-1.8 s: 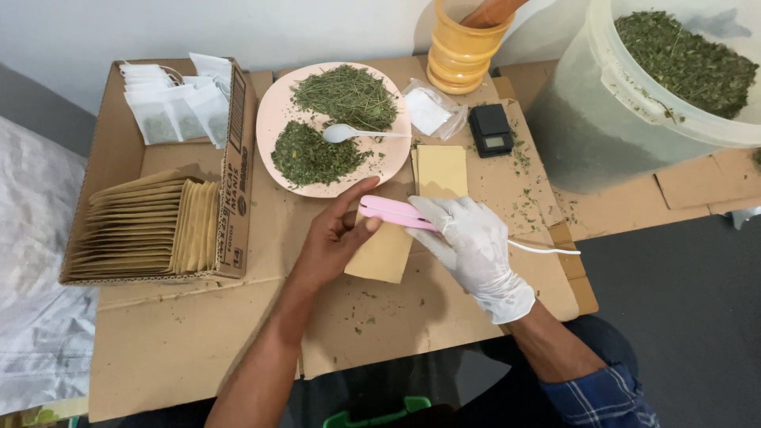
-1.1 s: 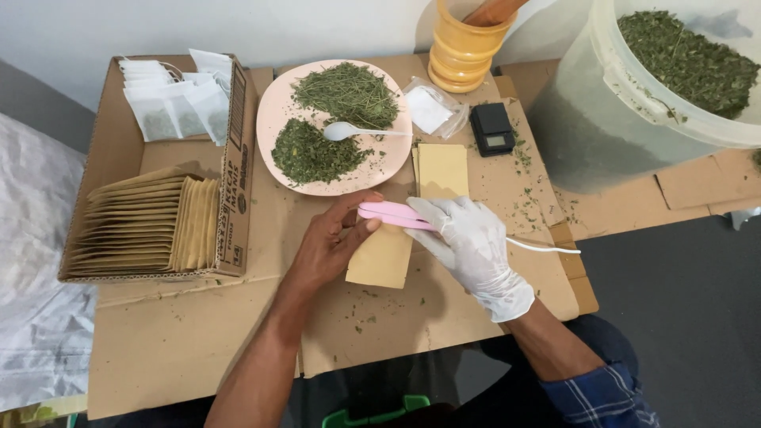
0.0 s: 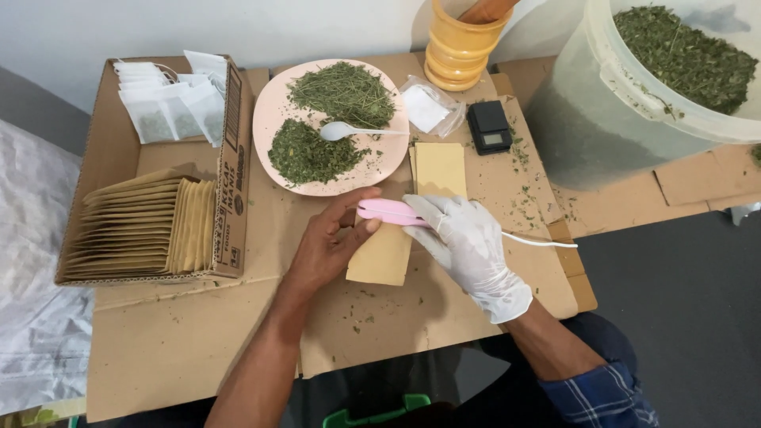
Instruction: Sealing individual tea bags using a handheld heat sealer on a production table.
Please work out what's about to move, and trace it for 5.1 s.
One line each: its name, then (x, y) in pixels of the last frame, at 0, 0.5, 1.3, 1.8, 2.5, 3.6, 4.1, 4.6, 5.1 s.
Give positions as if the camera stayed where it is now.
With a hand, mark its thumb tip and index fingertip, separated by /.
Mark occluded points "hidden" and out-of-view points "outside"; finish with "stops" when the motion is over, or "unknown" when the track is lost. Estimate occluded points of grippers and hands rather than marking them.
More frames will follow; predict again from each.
pink handheld heat sealer: (408, 214) (414, 208) (425, 205) (423, 204) (416, 210) (408, 219) stops
brown paper sachet: (379, 250) (382, 234) (381, 218) (384, 222) (386, 228) (377, 238) stops
left hand: (377, 224)/(379, 187) (365, 216)/(376, 224) (359, 203)/(373, 195) (365, 210)/(382, 200) (370, 222)/(372, 179) (373, 220)/(381, 193) (370, 219)/(380, 199) stops
right hand: (411, 231)/(408, 203) (416, 223)/(414, 195) (421, 226)/(427, 178) (422, 221)/(423, 185) (416, 222)/(413, 195) (409, 229)/(408, 204) (405, 225)/(405, 204) stops

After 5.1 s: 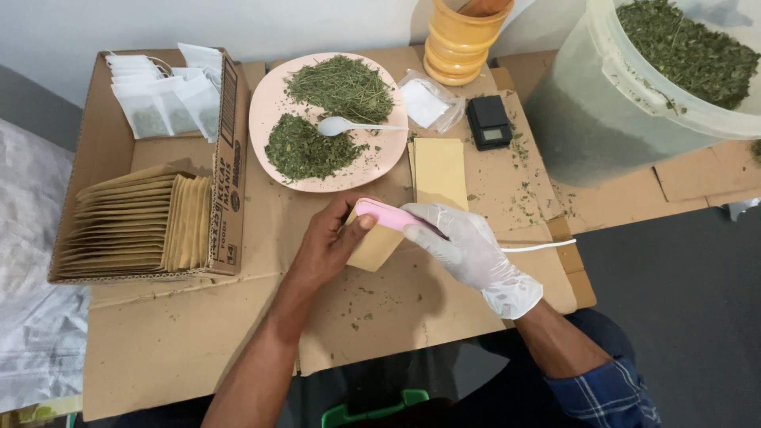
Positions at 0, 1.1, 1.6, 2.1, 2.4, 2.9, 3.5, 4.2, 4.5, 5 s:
pink handheld heat sealer: (404, 220) (404, 216) (404, 215) (404, 214) (404, 215) (404, 212) (405, 212) (414, 212) (453, 195) (527, 197)
brown paper sachet: (375, 241) (374, 239) (374, 239) (373, 241) (373, 241) (374, 239) (374, 238) (381, 232) (364, 208) (354, 201)
left hand: (369, 216)/(379, 202) (365, 216)/(378, 193) (370, 214)/(385, 191) (369, 214)/(384, 191) (367, 213)/(384, 190) (368, 211)/(384, 187) (370, 211)/(384, 184) (362, 206)/(387, 206) (338, 185)/(360, 187) (330, 180)/(347, 173)
right hand: (404, 225)/(403, 206) (403, 228)/(405, 204) (405, 228)/(406, 202) (405, 227)/(404, 199) (405, 227)/(404, 199) (403, 227)/(404, 200) (404, 225)/(404, 198) (412, 228)/(414, 196) (444, 218)/(456, 173) (517, 215)/(540, 193)

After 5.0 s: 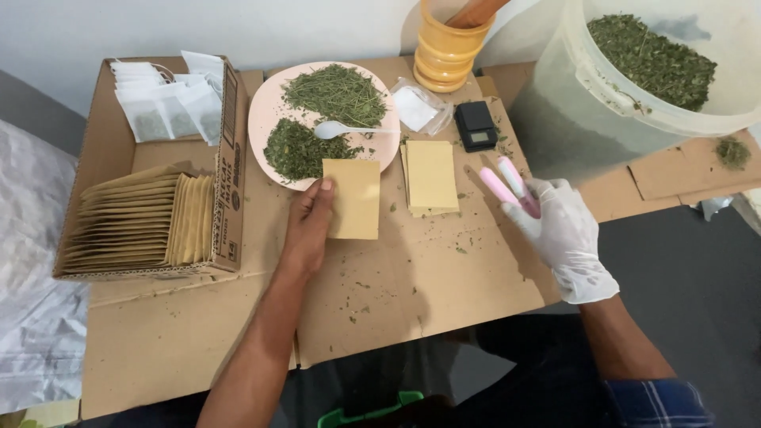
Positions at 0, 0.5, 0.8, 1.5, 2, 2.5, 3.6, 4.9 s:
pink handheld heat sealer: (514, 194) (500, 199) (492, 198) (511, 211) stops
brown paper sachet: (352, 199) (351, 197) (350, 193) (381, 201) hidden hidden (154, 162) (155, 176)
left hand: (329, 178)/(344, 172) (325, 180)/(338, 176) (323, 175)/(333, 172) (345, 199)/(361, 218) (393, 233)/(404, 212) (306, 259)/(365, 223) (103, 154)/(107, 173) (178, 125)/(190, 164)
right hand: (505, 211)/(526, 190) (496, 220)/(515, 193) (472, 206)/(487, 176) (412, 203)/(410, 193) (411, 221)/(405, 209) (409, 229)/(400, 210) (420, 212)/(412, 201) (414, 218)/(405, 210)

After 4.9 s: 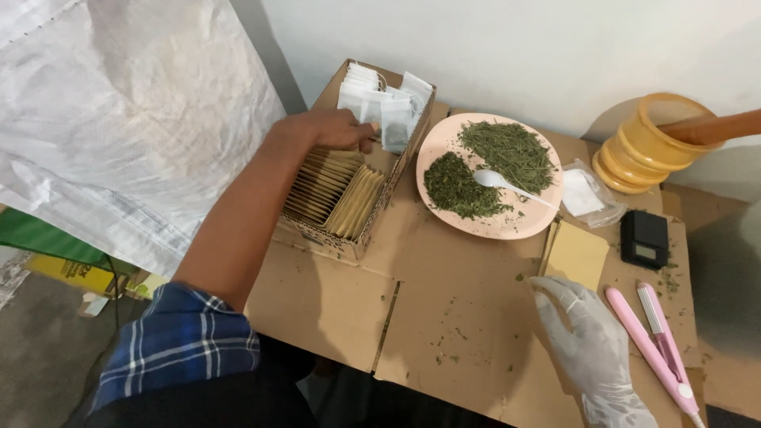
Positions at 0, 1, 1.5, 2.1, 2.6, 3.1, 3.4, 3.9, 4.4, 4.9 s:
white tea bag with string: (396, 125) (396, 125) (396, 125) (396, 125) (396, 125) (396, 125) (396, 125) (396, 125) (402, 116) (406, 112)
left hand: (380, 127)/(367, 159) (373, 149)/(366, 152) (365, 138)/(355, 150) (502, 229)/(471, 245) (473, 238)/(460, 255) (469, 237)/(452, 262) (450, 234)/(453, 254) (372, 115)/(357, 127) (406, 140)/(379, 126) (405, 131)/(386, 119)
right hand: (542, 297)/(533, 284) (536, 299)/(529, 283) (536, 297)/(527, 284) (530, 298)/(524, 287) (494, 274)/(493, 269) (484, 280)/(487, 279) (483, 279)/(489, 276) (485, 277)/(487, 278) (491, 275)/(487, 280) (491, 274)/(487, 280)

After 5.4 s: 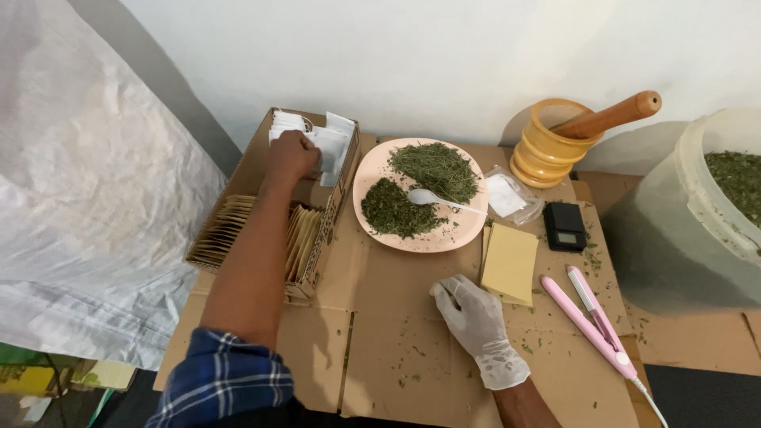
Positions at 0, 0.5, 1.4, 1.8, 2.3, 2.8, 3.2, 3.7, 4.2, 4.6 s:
pink handheld heat sealer: (590, 321) (590, 321) (590, 321) (590, 321) (590, 321) (590, 321) (590, 321) (586, 310) (554, 325) (517, 324)
white tea bag with string: (325, 155) (384, 196) (496, 327) (498, 318) (493, 316) (491, 308) (464, 291) (463, 283) (476, 290) (494, 308)
left hand: (310, 153)/(313, 153) (373, 210)/(369, 206) (494, 321)/(499, 253) (483, 307)/(488, 303) (452, 278)/(457, 291) (439, 269)/(445, 290) (421, 258)/(431, 276) (422, 252)/(430, 265) (431, 268)/(444, 282) (452, 282)/(459, 298)
right hand: (437, 288)/(436, 292) (457, 266)/(445, 262) (501, 312)/(494, 308) (489, 316)/(485, 289) (489, 294)/(484, 290) (491, 298)/(488, 289) (567, 295)/(589, 282) (575, 332)/(602, 312) (542, 348)/(561, 298) (510, 348)/(518, 303)

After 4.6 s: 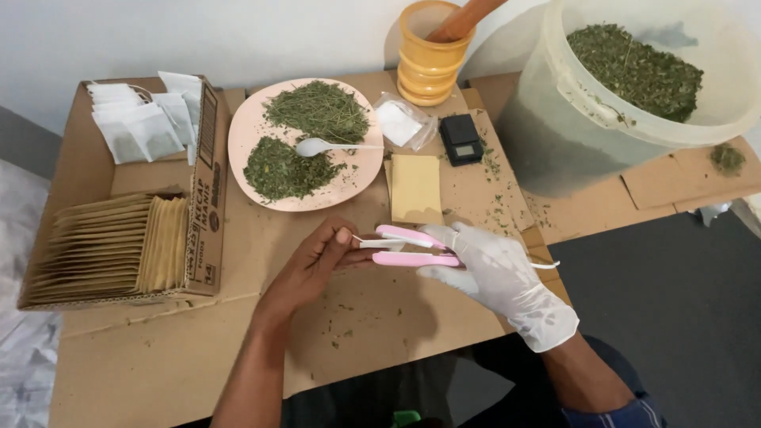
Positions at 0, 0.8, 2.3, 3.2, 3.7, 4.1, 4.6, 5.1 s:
pink handheld heat sealer: (423, 248) (413, 254) (395, 273) (409, 264) (411, 260) (399, 264) (371, 253) (361, 251)
white tea bag with string: (383, 244) (390, 252) (378, 266) hidden hidden hidden hidden hidden
left hand: (343, 228)/(360, 242) (352, 240)/(367, 248) (352, 242)/(368, 251) (352, 251)/(368, 247) (360, 286)/(369, 250) (369, 275)/(370, 250) (361, 261)/(361, 232) (351, 250)/(349, 221)
right hand: (422, 273)/(421, 228) (413, 276)/(410, 242) (403, 283)/(401, 252) (405, 276)/(404, 246) (405, 274)/(406, 244) (404, 277)/(406, 247) (393, 261)/(392, 229) (384, 254)/(380, 217)

